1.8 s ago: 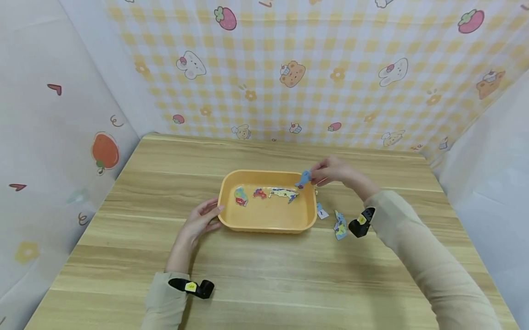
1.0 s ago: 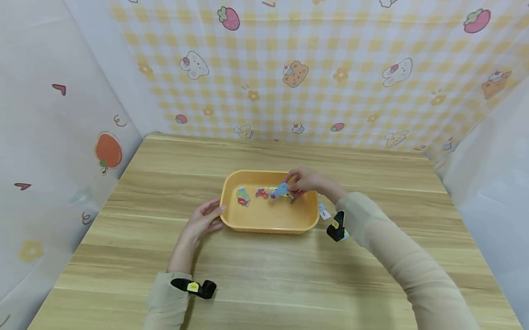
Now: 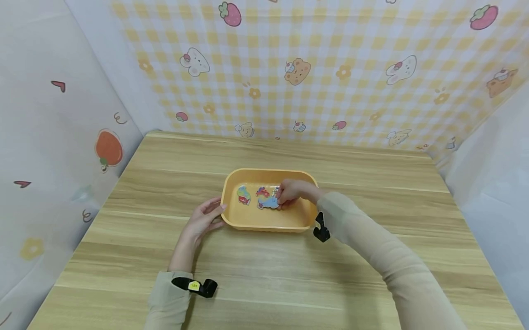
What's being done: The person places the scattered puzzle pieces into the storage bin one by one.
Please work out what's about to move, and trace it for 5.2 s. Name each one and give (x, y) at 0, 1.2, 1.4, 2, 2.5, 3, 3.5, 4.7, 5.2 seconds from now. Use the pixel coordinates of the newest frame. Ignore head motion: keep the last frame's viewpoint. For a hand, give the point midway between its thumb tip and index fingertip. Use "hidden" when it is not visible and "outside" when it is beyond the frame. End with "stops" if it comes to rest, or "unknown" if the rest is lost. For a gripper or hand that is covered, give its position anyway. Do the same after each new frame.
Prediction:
tiny pink and yellow puzzle piece: (321, 192) (321, 192) (321, 192) (321, 192) hidden hidden hidden (322, 174) (308, 173)
right hand: (275, 204) (284, 187) (290, 184) (308, 172) (315, 183) (317, 188) (316, 190) (321, 177) (307, 175)

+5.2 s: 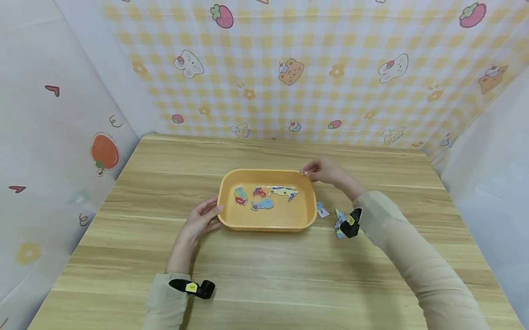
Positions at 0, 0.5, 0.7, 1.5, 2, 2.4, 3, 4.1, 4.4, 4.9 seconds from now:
tiny pink and yellow puzzle piece: (303, 172) (291, 178) (286, 185) (277, 198) stops
right hand: (303, 174) (289, 181) (285, 187) (277, 202) (277, 195) (287, 180) (314, 180) (315, 207) (315, 207) (318, 200)

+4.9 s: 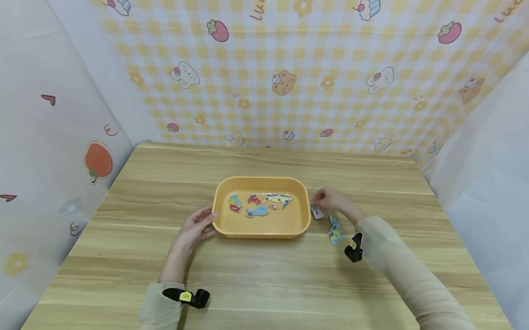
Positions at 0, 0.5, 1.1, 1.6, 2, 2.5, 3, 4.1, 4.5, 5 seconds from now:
blue and white puzzle piece: (317, 211) (321, 198) (318, 190) (309, 187) (299, 189) (290, 197) (289, 209) (291, 220) stops
right hand: (312, 206) (318, 193) (315, 184) (308, 181) (297, 184) (289, 193) (286, 204) (283, 208) (294, 192) (313, 197)

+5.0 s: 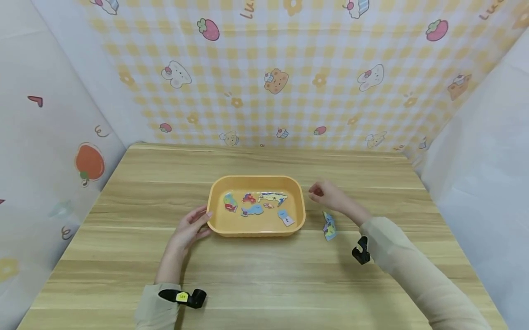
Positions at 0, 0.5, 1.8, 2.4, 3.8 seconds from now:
large blue and yellow puzzle piece: (329, 227) (329, 227) (327, 225) (327, 214) (266, 220)
right hand: (307, 195) (322, 214) (324, 220) (325, 205) (270, 210)

